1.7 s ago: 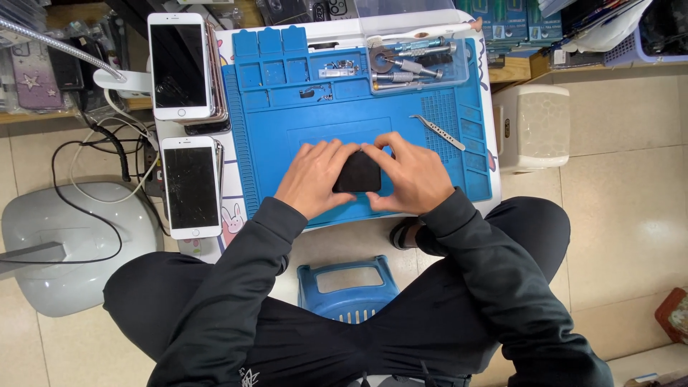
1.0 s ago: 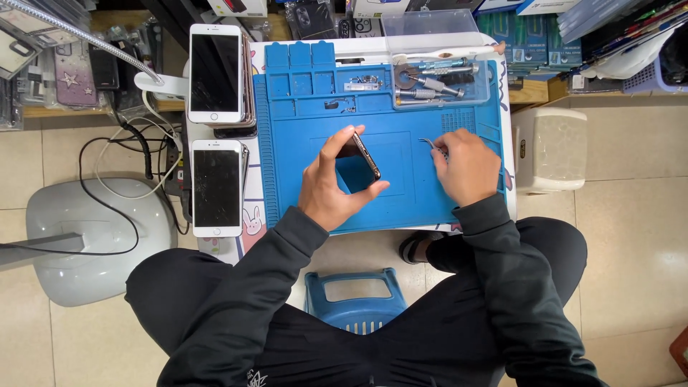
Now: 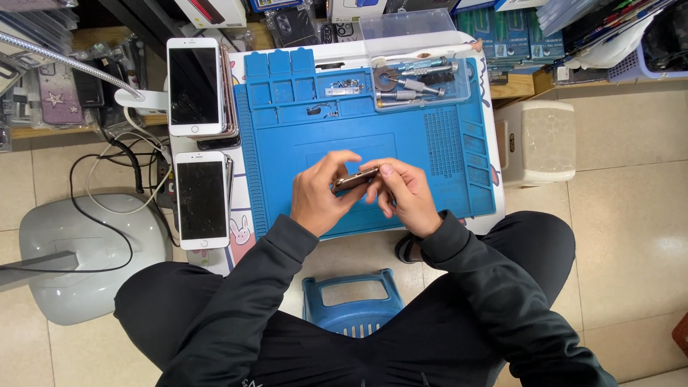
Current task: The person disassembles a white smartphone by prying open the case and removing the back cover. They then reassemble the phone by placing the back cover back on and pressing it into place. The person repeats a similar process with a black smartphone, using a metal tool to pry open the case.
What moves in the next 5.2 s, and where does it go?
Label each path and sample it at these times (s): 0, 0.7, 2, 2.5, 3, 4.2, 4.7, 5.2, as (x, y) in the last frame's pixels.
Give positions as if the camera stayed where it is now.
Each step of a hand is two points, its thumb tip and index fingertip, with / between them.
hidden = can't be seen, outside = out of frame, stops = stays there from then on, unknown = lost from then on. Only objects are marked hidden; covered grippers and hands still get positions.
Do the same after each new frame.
curved metal tweezers: (391, 197) (410, 180) (424, 172) (388, 186) (383, 182) (394, 202) (396, 200) (389, 195)
left hand: (368, 184)/(356, 160) (367, 182)/(366, 173) (366, 195)/(349, 148) (364, 191)/(352, 157) (373, 195)/(347, 169) (377, 198)/(342, 181) (378, 200)/(342, 184) (374, 197)/(345, 190)
right hand: (383, 167)/(360, 165) (417, 157)/(379, 170) (401, 159)/(400, 159) (384, 188)/(370, 180) (383, 188)/(362, 175) (361, 211)/(359, 187) (361, 205)/(358, 187) (362, 198)/(356, 183)

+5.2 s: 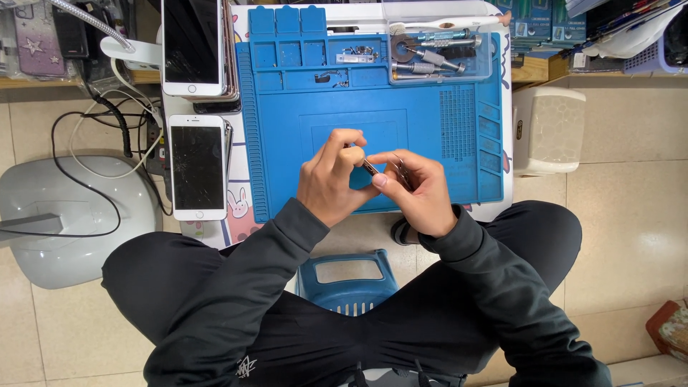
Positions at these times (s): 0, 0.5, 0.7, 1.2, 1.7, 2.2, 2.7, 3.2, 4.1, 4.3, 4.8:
black smartphone: (365, 166) (364, 154) (362, 152) (363, 147) (362, 145) (361, 145) (376, 146) (389, 144) (384, 149) (373, 149) (350, 148)
curved metal tweezers: (404, 175) (407, 169) (405, 170) (407, 170) (402, 171) (402, 172) (420, 166) (447, 157) (469, 157) (443, 147) (391, 179)
left hand: (385, 176)/(357, 167) (386, 171)/(372, 160) (387, 170)/(373, 164) (387, 170)/(375, 165) (384, 166)/(375, 163) (384, 168)/(374, 166) (386, 163)/(373, 137) (390, 170)/(375, 126) (369, 156)/(355, 110) (377, 183)/(342, 86) (320, 140)/(352, 104)
right hand: (374, 176)/(368, 160) (382, 165)/(375, 152) (380, 166)/(374, 154) (380, 163)/(373, 158) (386, 160)/(374, 158) (386, 158)/(376, 159) (402, 147)/(387, 144) (426, 146)/(414, 152) (436, 144)/(430, 149) (423, 148)/(419, 158) (372, 188)/(368, 188)

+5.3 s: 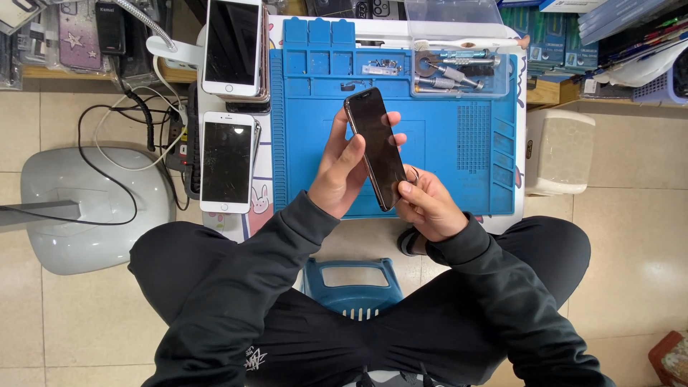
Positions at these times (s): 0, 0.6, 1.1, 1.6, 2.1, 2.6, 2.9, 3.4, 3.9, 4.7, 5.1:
black smartphone: (375, 148) (374, 149) (375, 153) (377, 162) (383, 167) (382, 165) (382, 165) (382, 165) (383, 165) (384, 165) (388, 167)
curved metal tweezers: (415, 177) (407, 178) (406, 180) (410, 199) (407, 201) (407, 205) (409, 206) (408, 205) (409, 205) (413, 208) (468, 162)
left hand: (359, 139)/(367, 99) (368, 137)/(344, 115) (364, 136)/(352, 112) (350, 138)/(384, 115) (358, 142)/(391, 120) (355, 139)/(381, 122) (355, 139)/(378, 121) (355, 139)/(377, 119) (355, 139)/(378, 120) (355, 136)/(400, 125) (393, 151)/(395, 114)
right hand: (401, 185)/(392, 186) (399, 179)/(388, 190) (397, 187)/(386, 190) (387, 202)/(385, 193) (384, 211)/(379, 194) (378, 221)/(371, 194) (377, 227)/(373, 195) (373, 225)/(372, 192) (371, 224)/(375, 198) (371, 221)/(378, 200) (471, 157)/(454, 158)

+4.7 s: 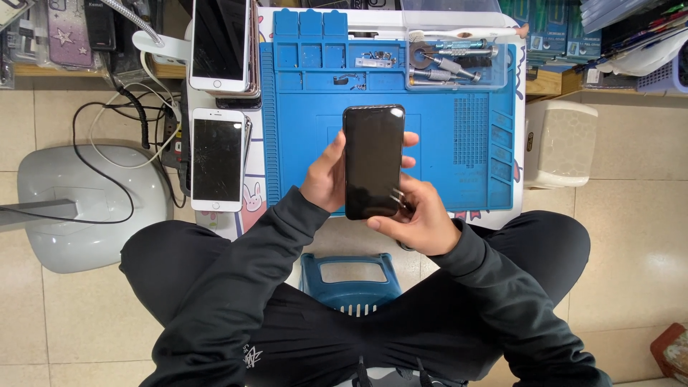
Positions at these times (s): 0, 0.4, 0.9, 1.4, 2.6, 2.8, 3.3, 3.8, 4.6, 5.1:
black smartphone: (373, 162) (378, 165) (390, 184) (392, 182) (386, 183) (383, 184) (371, 193) stops
curved metal tweezers: (404, 206) (460, 159) (445, 169) (446, 171) (443, 174) (437, 173) (408, 176) (408, 174) (428, 176) (437, 179)
left hand: (342, 134)/(389, 122) (382, 148)/(385, 110) (407, 172)/(418, 142) (405, 176)/(420, 151) (401, 178)/(413, 161) (397, 181)/(409, 167) (388, 189)/(405, 180) (384, 184)/(396, 174) (388, 184)/(401, 171) (391, 190)/(403, 176)
right hand: (362, 220)/(369, 198) (463, 154)/(446, 154) (426, 156)/(418, 154) (423, 160)/(418, 164) (417, 162)/(413, 164) (418, 164)/(413, 166) (414, 172)/(410, 176) (411, 170)/(408, 170) (413, 165)/(409, 168) (415, 171)/(408, 173)

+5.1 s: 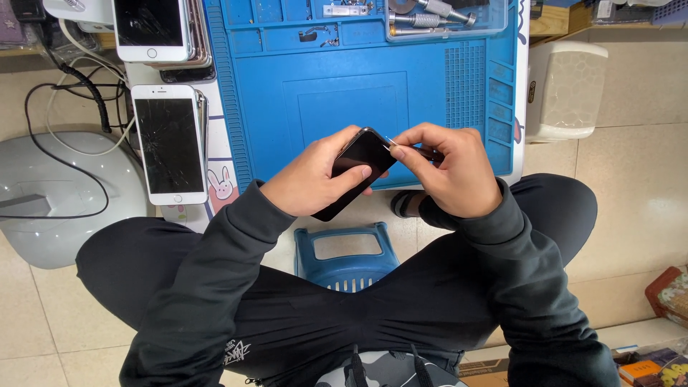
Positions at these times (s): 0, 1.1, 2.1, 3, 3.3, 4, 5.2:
black smartphone: (353, 173) (352, 169) (341, 154) (351, 140) (330, 123) (227, 136) (229, 142)
white smartphone with cracked screen: (169, 144) (169, 144) (169, 144) (169, 144) (169, 144) (183, 125) (346, 123)
curved metal tweezers: (425, 154) (431, 124) (459, 114) stops
left hand: (370, 172)/(383, 154) (369, 165)/(384, 140) (327, 122)/(329, 105) (326, 118)/(326, 108) (312, 110)/(287, 57) (227, 133)/(134, 71) (338, 111)/(294, 75)
right hand: (397, 147)/(389, 150) (423, 121)/(417, 126) (354, 162)/(351, 163) (359, 156)/(360, 147) (351, 162)/(355, 153) (238, 168)/(246, 159) (395, 137)/(385, 127)

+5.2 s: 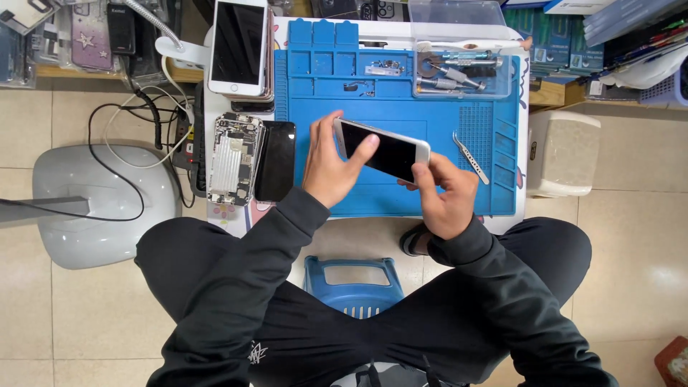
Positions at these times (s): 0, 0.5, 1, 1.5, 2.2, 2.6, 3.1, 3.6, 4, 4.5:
white smartphone with cracked screen: (382, 152) (391, 165) (378, 156) (379, 158) (381, 161) (382, 166) (385, 171) (386, 169) (385, 169) (380, 167)
curved metal tweezers: (471, 159) (471, 159) (458, 151) (453, 145) (407, 189) (410, 196) (411, 201) (415, 203) (412, 203) (417, 212)
left hand: (377, 141)/(342, 113) (406, 187)/(403, 139) (397, 175)/(379, 144) (398, 176)/(383, 152) (396, 178)/(378, 156) (399, 180)/(380, 160) (400, 182)/(388, 169) (398, 182)/(385, 168) (396, 183)/(386, 168) (394, 180)/(382, 164)
right hand: (420, 166)/(412, 157) (420, 168)/(403, 153) (466, 156)/(468, 153) (450, 142)/(450, 144) (414, 182)/(386, 164) (414, 184)/(388, 165) (412, 191)/(389, 173) (410, 181)/(412, 190) (408, 182)/(412, 189) (401, 180)/(411, 205)

